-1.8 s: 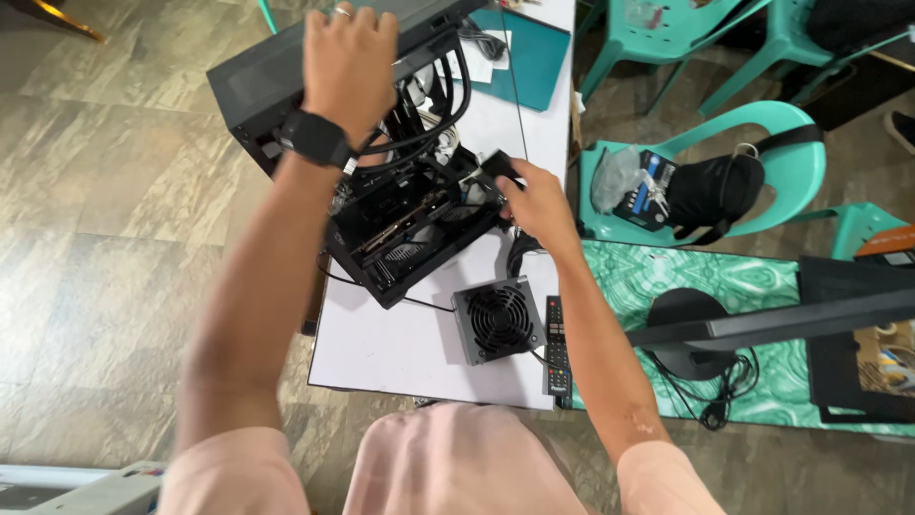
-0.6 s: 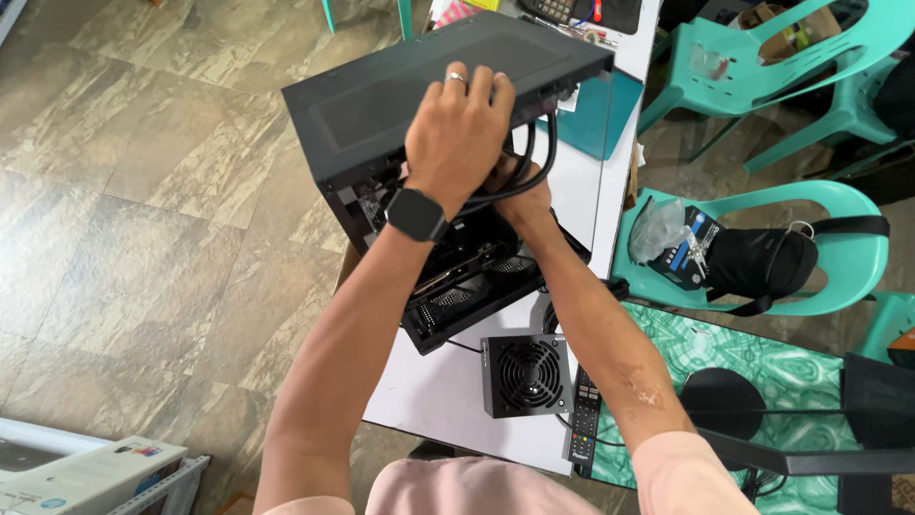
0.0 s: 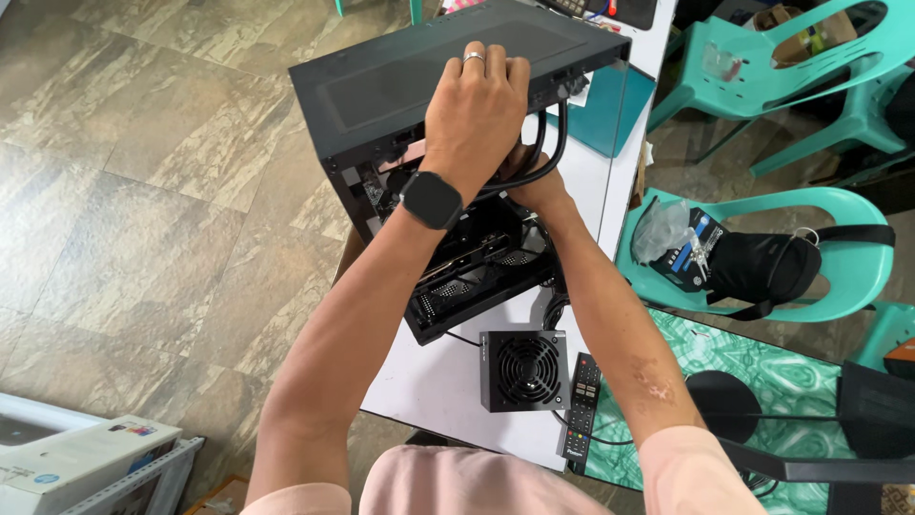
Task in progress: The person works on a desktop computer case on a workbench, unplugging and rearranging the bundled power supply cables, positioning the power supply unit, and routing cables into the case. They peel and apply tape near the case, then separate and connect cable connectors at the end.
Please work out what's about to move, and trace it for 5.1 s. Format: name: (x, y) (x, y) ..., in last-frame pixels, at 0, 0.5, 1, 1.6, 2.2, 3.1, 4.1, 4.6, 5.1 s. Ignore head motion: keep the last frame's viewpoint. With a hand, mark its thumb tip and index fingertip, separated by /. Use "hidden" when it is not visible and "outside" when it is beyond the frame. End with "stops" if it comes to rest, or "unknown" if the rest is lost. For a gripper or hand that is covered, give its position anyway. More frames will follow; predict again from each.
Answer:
bundle of black power supply cables: (552, 293) (559, 278) (549, 283) (557, 285) (552, 281) (547, 281) (544, 278) (565, 296) (585, 293)
right hand: (492, 155)/(496, 148) (497, 152)/(489, 150) (483, 145)/(475, 144) (496, 177)/(480, 145) (504, 168)/(482, 151) (483, 150)/(473, 151) (494, 146)/(482, 150) (579, 215)/(569, 205) (612, 278)/(596, 287)

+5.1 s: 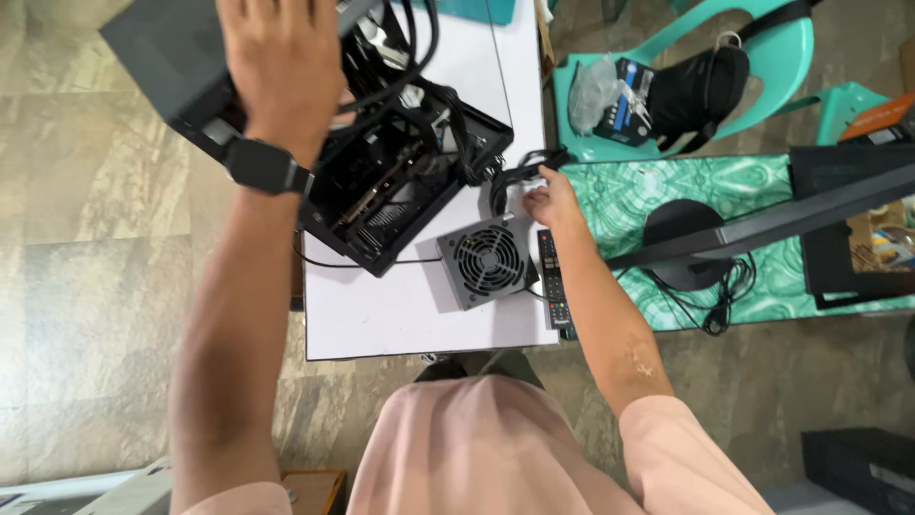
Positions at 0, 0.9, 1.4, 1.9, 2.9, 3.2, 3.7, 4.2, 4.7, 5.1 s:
black desktop computer case: hidden (327, 93) (336, 98) (356, 102) (408, 123) stops
power supply unit with fan grille: (485, 260) (485, 262) (480, 268) (477, 270) (494, 276) (488, 274) (489, 280) (481, 278) stops
bundle of black power supply cables: (522, 175) (528, 179) (531, 191) (537, 191) (531, 195) (537, 178) (536, 206) (513, 231) (517, 256) (522, 254)
right hand: (541, 150)/(530, 164) (531, 170)/(527, 161) (539, 177)/(546, 154) (574, 143)/(557, 157) (548, 144)/(556, 135) (539, 139)/(549, 115) (525, 271)/(510, 257) (579, 207)/(528, 222) (525, 269)/(503, 249) (521, 270)/(510, 248)

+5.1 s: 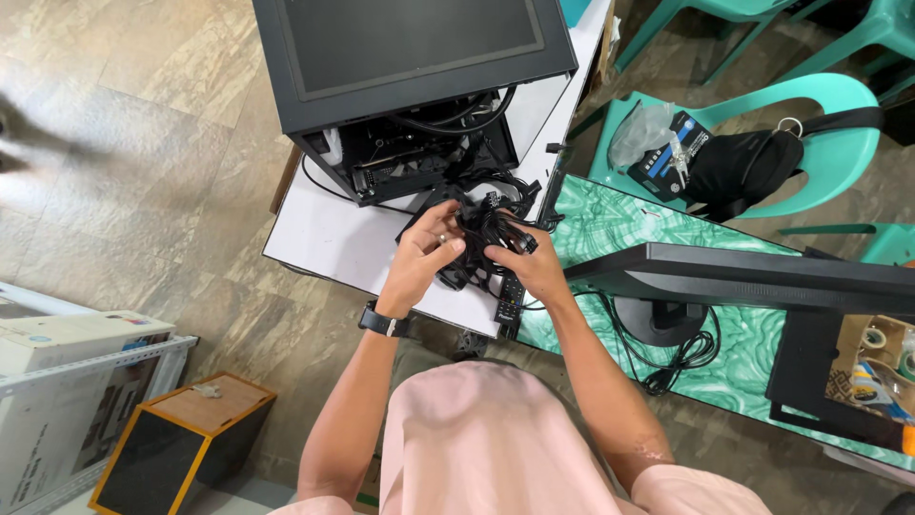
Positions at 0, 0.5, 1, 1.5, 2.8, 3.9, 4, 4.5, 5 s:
black desktop computer case: (415, 74) (415, 74) (415, 74) (415, 74) (415, 74) (415, 39) (426, 44) (422, 73) (456, 86)
bundle of black power supply cables: (486, 229) (473, 225) (463, 226) (477, 223) (450, 214) (421, 226) stops
left hand: (460, 243)/(458, 204) (459, 235)/(447, 204) (451, 236)/(441, 207) (449, 235)/(439, 200) (419, 196)/(415, 194) outside/(346, 5) (324, 10)/(349, 35) (298, 33)/(329, 39) (260, 69)/(250, 55)
right hand: (488, 251)/(487, 228) (475, 249)/(476, 229) (472, 249)/(475, 230) (477, 254)/(479, 228) (496, 210)/(515, 184) (494, 98)/(560, 79) (497, 103)/(563, 83) (497, 91)/(569, 81) (499, 85)/(570, 73)

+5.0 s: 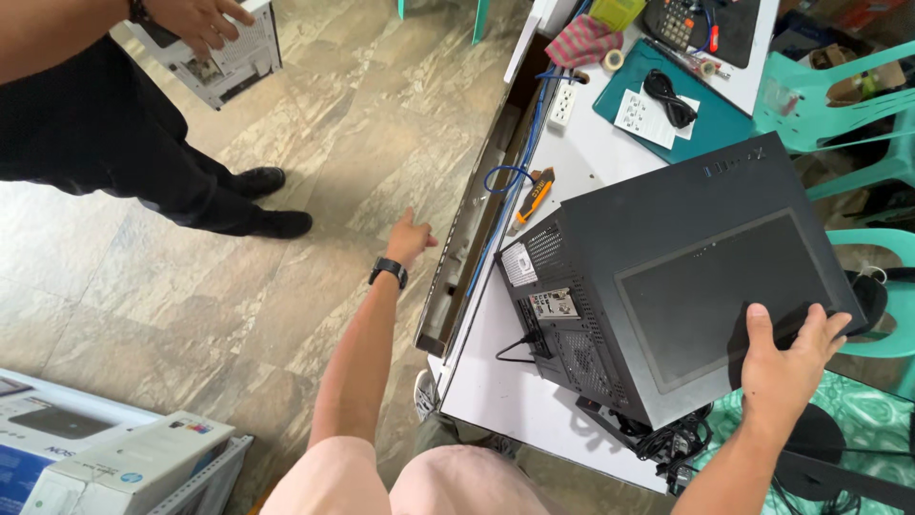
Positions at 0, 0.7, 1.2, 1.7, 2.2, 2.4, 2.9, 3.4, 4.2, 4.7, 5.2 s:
left hand: (431, 221)/(408, 198) (471, 309)/(467, 283) (512, 355)/(498, 324) (516, 358)/(498, 324) (489, 368)/(496, 326) (496, 368)/(504, 333) (451, 291)/(462, 286) (534, 222)/(545, 219) (625, 156)/(633, 157) (669, 128)/(680, 130) (693, 108)/(694, 114)
right hand: (752, 310)/(815, 304) (584, 336)/(602, 303) (526, 327)/(537, 301) (514, 342)/(520, 319) (465, 396)/(478, 362) (464, 380)/(479, 351) (469, 300)/(485, 275) (605, 248)/(628, 218) (694, 178)/(707, 164) (679, 146)/(695, 129) (669, 150)/(678, 141)

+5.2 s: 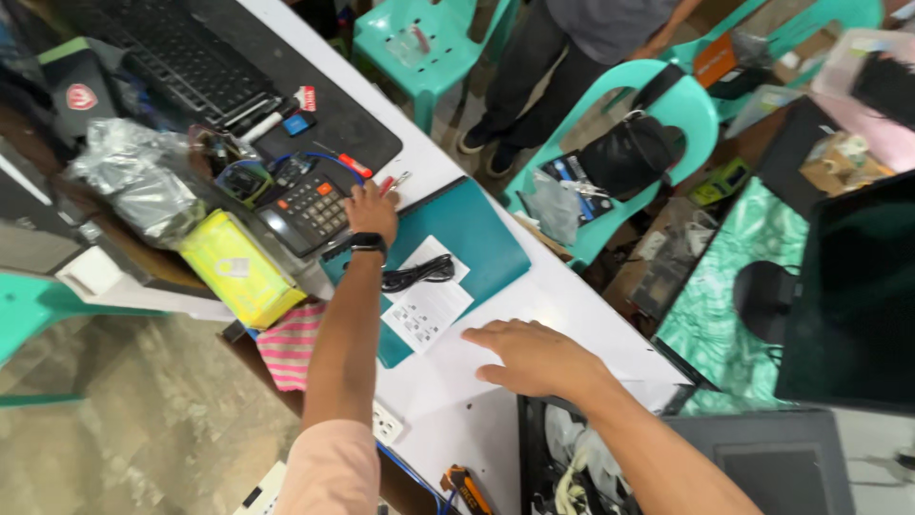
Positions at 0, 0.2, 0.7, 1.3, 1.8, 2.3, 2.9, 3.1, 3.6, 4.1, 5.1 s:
small roll of masking tape: hidden (390, 201) (428, 251) (471, 302) (493, 299) (492, 299) (517, 297) (495, 391) (371, 475) hidden hidden
slim silver pen-like tool: hidden hidden hidden (346, 235) (346, 235) (357, 220) (446, 283) (464, 306) (495, 314) (501, 347) (363, 441)
left hand: (391, 201)/(395, 199) (390, 207)/(394, 203) (429, 252)/(420, 241) (481, 311)/(481, 300) (412, 238)/(416, 220) (377, 232)/(375, 215) (433, 257)/(429, 244) (444, 272)/(435, 256) (431, 433)/(424, 417) (340, 433)/(344, 422) (352, 447)/(353, 430)
right hand: (487, 374)/(468, 333) (488, 371)/(473, 327) (491, 303)/(492, 270) (484, 301)/(483, 292) (498, 287)/(498, 283) (499, 292)/(500, 291) (514, 277)/(513, 277) (499, 307)/(500, 298) (506, 321)/(516, 307) (503, 330)/(508, 320) (362, 414)/(374, 395)

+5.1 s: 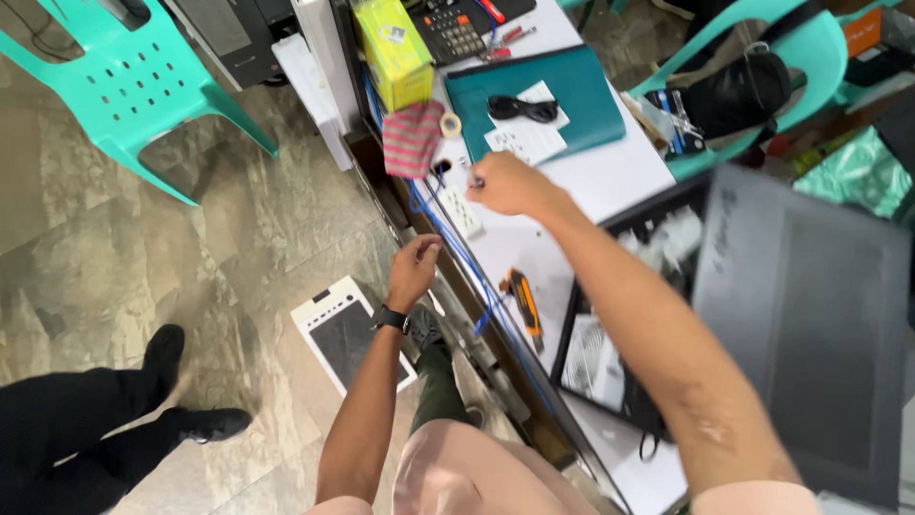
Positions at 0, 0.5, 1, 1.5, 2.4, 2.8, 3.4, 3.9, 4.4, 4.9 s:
small roll of masking tape: hidden hidden hidden hidden hidden hidden (492, 161) (481, 141) (478, 136) (500, 176)
slim silver pen-like tool: (473, 182) (471, 120) (453, 153) (408, 159) (443, 119) (468, 146) (546, 149) hidden hidden hidden
dark pen with silver tip: hidden hidden hidden hidden (562, 109) (562, 109) (562, 109) (557, 117) (594, 60) (528, 105)
pink striped cloth: (412, 139) (412, 139) (415, 166) (403, 128) (433, 151) (440, 132) stops
left hand: (436, 241)/(439, 232) (406, 185)/(409, 182) (399, 199)/(399, 200) (410, 209)/(409, 213) (401, 226)/(400, 229) (416, 233)/(414, 235) (488, 184)/(494, 163) (482, 164)/(479, 153) (485, 165)/(478, 156) (485, 188)/(509, 179)
right hand: (462, 194)/(474, 187) (457, 132)/(455, 124) (447, 164)/(443, 150) (406, 178)/(405, 165) (492, 153)/(485, 144) (485, 180)/(480, 156) (557, 174)/(558, 158) (567, 94)/(584, 108) (602, 44)/(609, 34) (512, 137)/(500, 124)

